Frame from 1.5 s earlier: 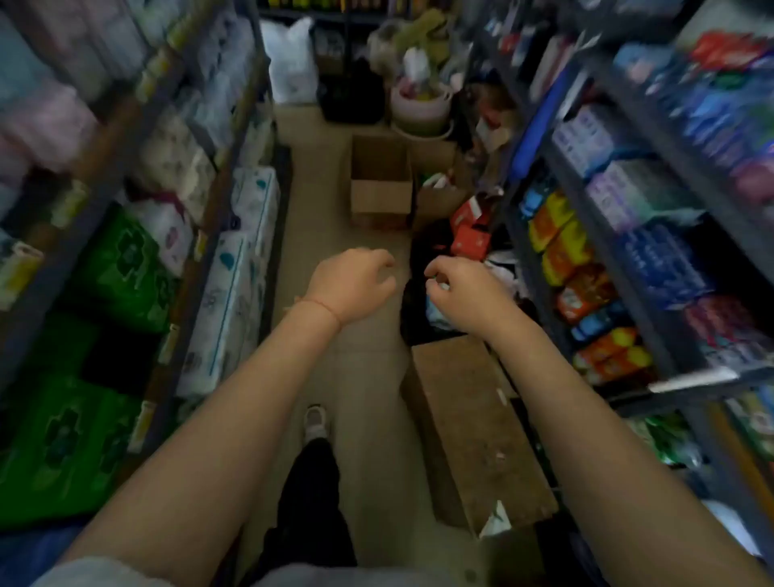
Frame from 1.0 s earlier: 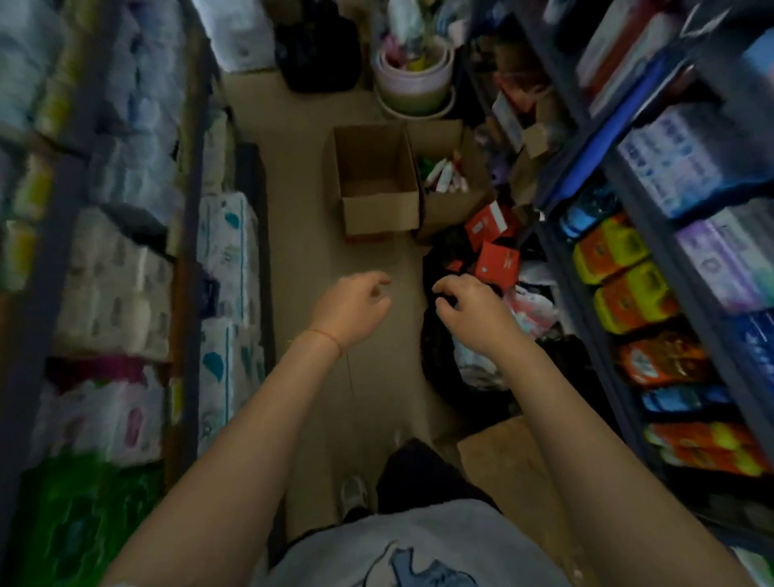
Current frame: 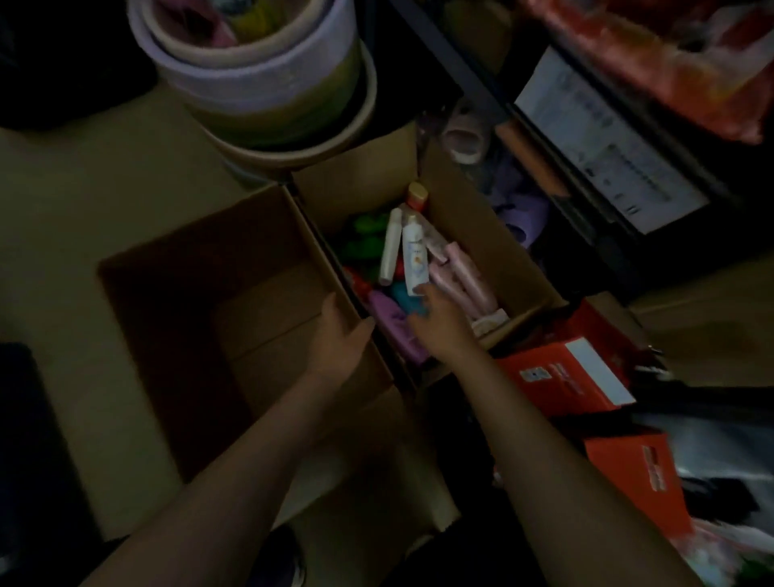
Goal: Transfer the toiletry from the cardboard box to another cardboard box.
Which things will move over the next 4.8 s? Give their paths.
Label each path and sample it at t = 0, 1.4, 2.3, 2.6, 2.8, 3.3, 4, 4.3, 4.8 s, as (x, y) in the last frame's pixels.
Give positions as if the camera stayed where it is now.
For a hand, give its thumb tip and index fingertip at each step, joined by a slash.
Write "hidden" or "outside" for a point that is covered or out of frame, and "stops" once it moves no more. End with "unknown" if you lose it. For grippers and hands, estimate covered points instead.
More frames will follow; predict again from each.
white shampoo bottles: (393, 246) (334, 254) (254, 348) stops
dark green shampoo bottle: (360, 249) (360, 249) (360, 249) (360, 249) (361, 251) (363, 255) (278, 279) (218, 348) (254, 350)
red shampoo bottle: hidden hidden (391, 260) (391, 260) (389, 254) (385, 241) (327, 268) (292, 323) (318, 298)
left hand: (372, 318)/(351, 290) (278, 259)/(294, 252) (274, 284)/(286, 280) (362, 238)/(313, 233) (365, 237)/(320, 228) (353, 243)/(319, 229) (272, 246)/(292, 242) (232, 323)/(229, 322) (289, 268)/(275, 266)
right hand: (411, 311)/(413, 291) (318, 295)/(327, 245) (277, 279)/(264, 285) (384, 238)/(383, 245) (361, 245)/(378, 243) (355, 266)/(373, 243) (315, 272)/(309, 260) (278, 333)/(266, 325) (313, 267)/(296, 271)

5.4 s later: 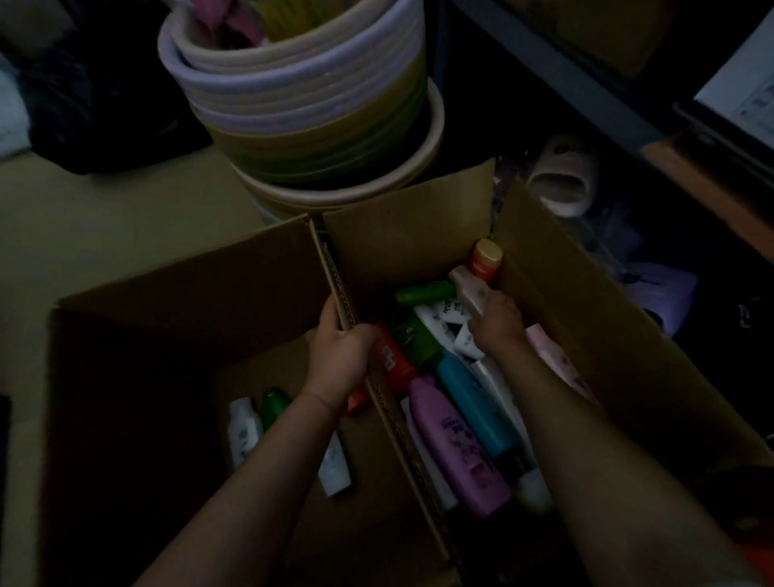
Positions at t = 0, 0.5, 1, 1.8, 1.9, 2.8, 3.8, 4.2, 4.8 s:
beige shampoo bottle: (476, 297) (429, 296) (257, 410) (375, 461) (375, 461) (375, 461) (375, 461) (375, 461) hidden
blue shampoo bottle: (475, 405) (475, 405) (475, 405) (463, 386) (469, 391) (312, 461) outside stops
purple shampoo bottle: (457, 445) (457, 445) (457, 445) (457, 445) (457, 445) (457, 445) (405, 334) (329, 437) (354, 401)
pair of pale pink bottles: (556, 361) (556, 361) (556, 361) (556, 361) (556, 361) (556, 361) hidden hidden (528, 374)
left hand: (372, 328)/(361, 289) (380, 314)/(362, 283) (280, 375)/(258, 369) (406, 367)/(387, 344) (405, 365)/(384, 342) (319, 411)/(307, 398) (302, 339)/(345, 331) (315, 385)/(315, 375) (428, 398)/(398, 349)
right hand: (471, 323)/(493, 300) (409, 298)/(423, 295) (384, 296)/(359, 328) (463, 414)/(477, 391) (465, 418)/(479, 397) (430, 342)/(433, 356) (429, 302)/(398, 316) (462, 317)/(444, 324) (509, 400)/(555, 371)

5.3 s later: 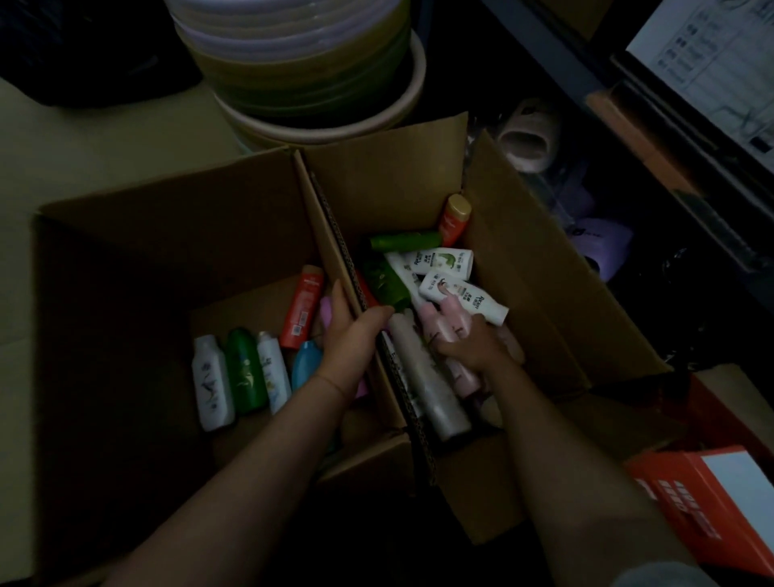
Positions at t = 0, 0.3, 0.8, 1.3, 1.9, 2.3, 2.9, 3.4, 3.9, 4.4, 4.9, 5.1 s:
pair of pale pink bottles: (455, 341) (456, 338) (315, 258) (295, 369) (272, 368) (272, 368) (272, 368) (272, 368) (272, 368) (272, 368) hidden hidden
pearl bottle and white bottle pair: (426, 375) (426, 375) (426, 375) (426, 375) (419, 375) (412, 389) (410, 380) (416, 378) (416, 376) (300, 250) (293, 374) (319, 400)
left hand: (390, 306)/(356, 268) (389, 308)/(357, 269) (313, 224)/(336, 237) (277, 335)/(283, 336) (383, 331)/(372, 296) (382, 334)/(369, 293) (376, 333)/(363, 292) (375, 332)/(363, 291) (376, 331)/(359, 289) (275, 220)/(307, 224) (295, 351)/(272, 327) (295, 301)/(274, 300)
right hand: (434, 345)/(469, 319) (438, 350)/(476, 323) (324, 235)/(320, 252) (403, 330)/(424, 326) (384, 352)/(425, 339) (377, 342)/(404, 334) (373, 347)/(392, 355) (401, 337)/(393, 353) (396, 347)/(395, 357) (282, 198)/(269, 228) (398, 242)/(384, 263) (402, 265)/(390, 278)

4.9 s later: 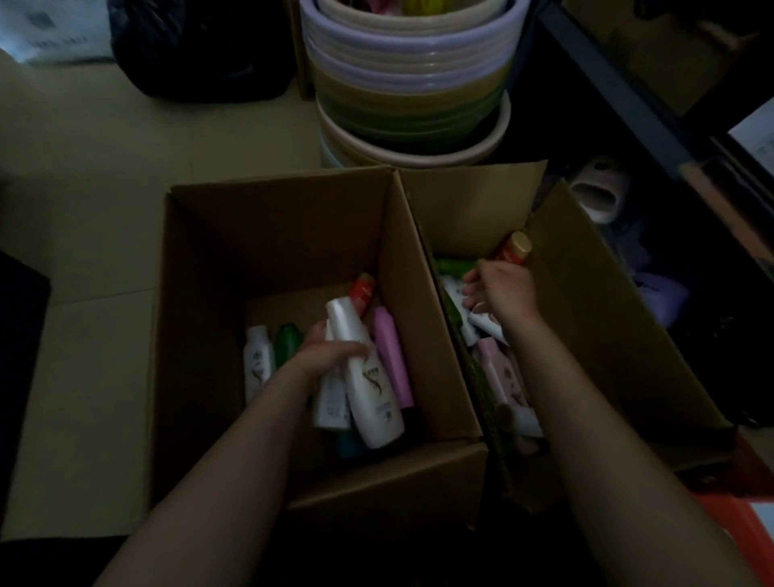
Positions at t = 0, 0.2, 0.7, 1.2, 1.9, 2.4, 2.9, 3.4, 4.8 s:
pearl bottle and white bottle pair: (359, 373) (384, 400) stops
green and red bottle pair: hidden hidden (437, 304) (426, 299) (443, 325) (474, 226) (374, 360) (404, 272) (404, 272)
green shampoo bottle: (508, 402) (508, 402) (508, 402) (508, 402) (508, 402) (508, 402) (508, 402) hidden (484, 398)
left hand: (367, 351)/(343, 326) (374, 305)/(348, 301) (443, 292)/(431, 258) (446, 293)/(430, 258) (437, 295)/(419, 257) (426, 213)/(428, 234) (378, 335)/(362, 326) (449, 316)/(433, 289) (452, 314)/(425, 282)
right hand: (481, 266)/(465, 284) (474, 288)/(462, 298) (451, 306)/(452, 313) (421, 291)/(423, 303) (424, 302)/(417, 317) (475, 249)/(467, 212) (478, 256)/(461, 267) (438, 362)/(449, 365) (458, 360)/(469, 368)

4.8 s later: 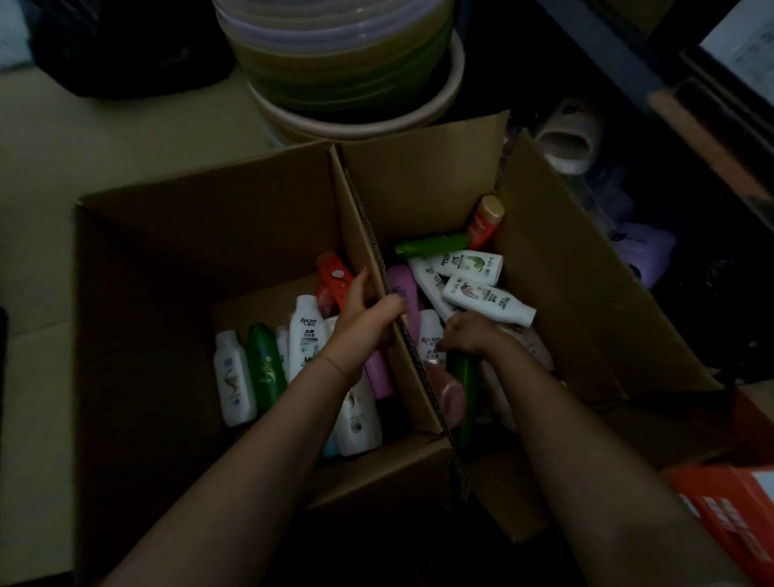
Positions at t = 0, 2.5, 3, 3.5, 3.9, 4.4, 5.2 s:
green shampoo bottle: (462, 381) (303, 295) stops
purple shampoo bottle: (404, 298) (404, 298) (399, 289) (399, 283) (406, 200) (332, 352) (235, 406)
bunch of small white bottles: (487, 301) (487, 301) (487, 301) (487, 301) (487, 301) (487, 301) (416, 300)
left hand: (407, 301)/(381, 266) (402, 281)/(366, 235) (398, 283)/(367, 237) (402, 282)/(368, 238) (368, 221)/(357, 232) (326, 269)/(288, 257) (403, 257)/(365, 211)
right hand: (435, 343)/(448, 349) (404, 329)/(411, 334) (399, 287)/(406, 292) (390, 298)/(395, 302) (413, 185)/(397, 195) (451, 253)/(450, 255) (401, 313)/(434, 282)

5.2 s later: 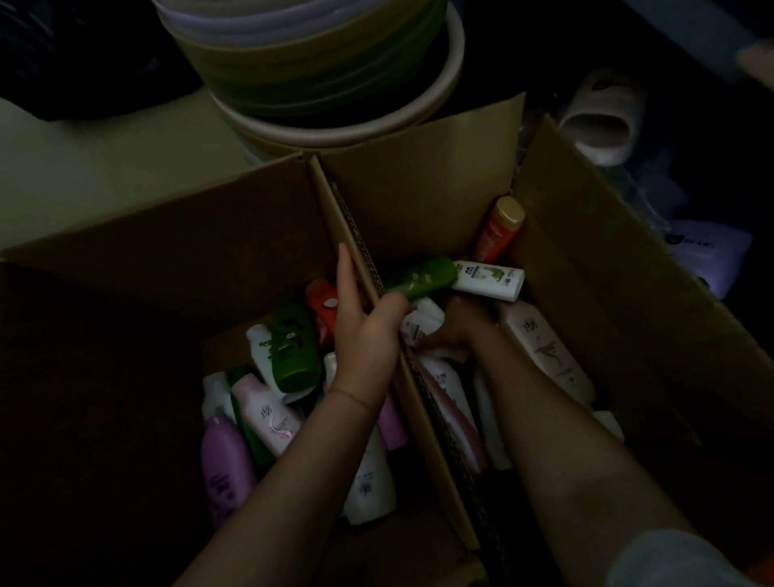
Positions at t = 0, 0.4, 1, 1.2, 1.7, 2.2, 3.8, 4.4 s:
bunch of small white bottles: (426, 324) (425, 321) (231, 270) (235, 369) (215, 374) stops
white and green bottle pair: (469, 278) (469, 278) (469, 278) (469, 278) (469, 278) (455, 279) (412, 308) (282, 279)
left hand: (404, 295)/(354, 237) (394, 291)/(348, 239) (224, 243)/(275, 237) (225, 354)/(217, 353) (380, 234)/(324, 219) (382, 253)/(344, 205) (391, 249)/(349, 199) (270, 232)/(311, 236)
right hand: (409, 343)/(446, 299) (401, 329)/(413, 304) (206, 268)/(244, 303) (218, 263)/(237, 282) (435, 189)/(419, 198) (461, 303)/(484, 275) (412, 330)/(428, 304) (325, 200)/(325, 262)

